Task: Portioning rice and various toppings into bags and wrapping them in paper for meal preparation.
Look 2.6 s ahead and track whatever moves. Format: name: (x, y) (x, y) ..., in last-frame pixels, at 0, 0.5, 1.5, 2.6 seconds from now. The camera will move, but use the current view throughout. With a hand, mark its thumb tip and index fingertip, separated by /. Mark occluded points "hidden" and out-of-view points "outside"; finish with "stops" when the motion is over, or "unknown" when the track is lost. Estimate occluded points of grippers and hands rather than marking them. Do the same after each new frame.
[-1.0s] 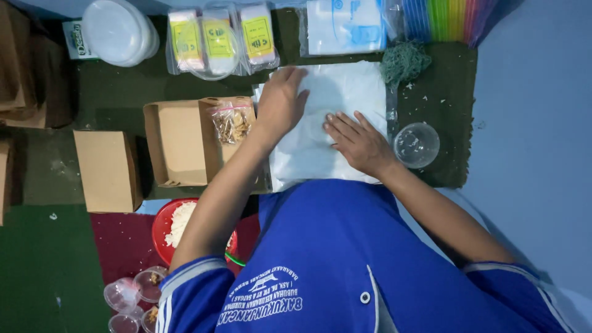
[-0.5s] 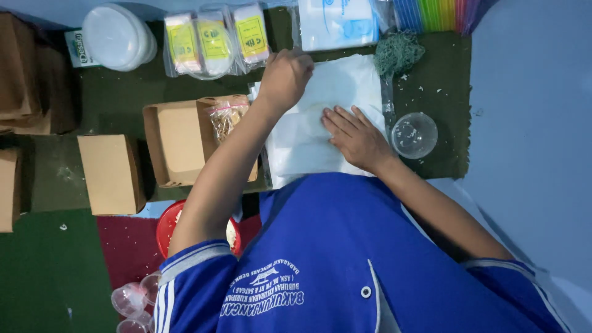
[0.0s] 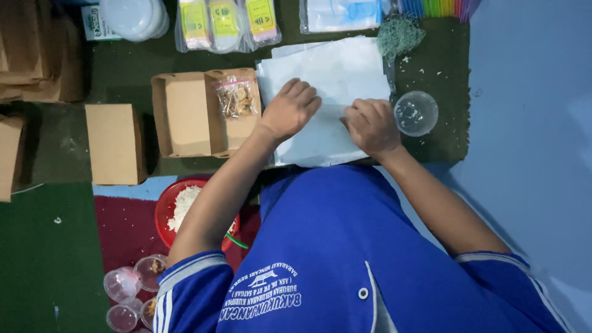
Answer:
left hand: (319, 103)/(316, 101) (317, 125)/(315, 125) (303, 106)/(290, 92) (327, 101)/(322, 99)
right hand: (342, 118)/(344, 106) (326, 119)/(317, 102) (326, 124)/(319, 114) (329, 91)/(329, 87)

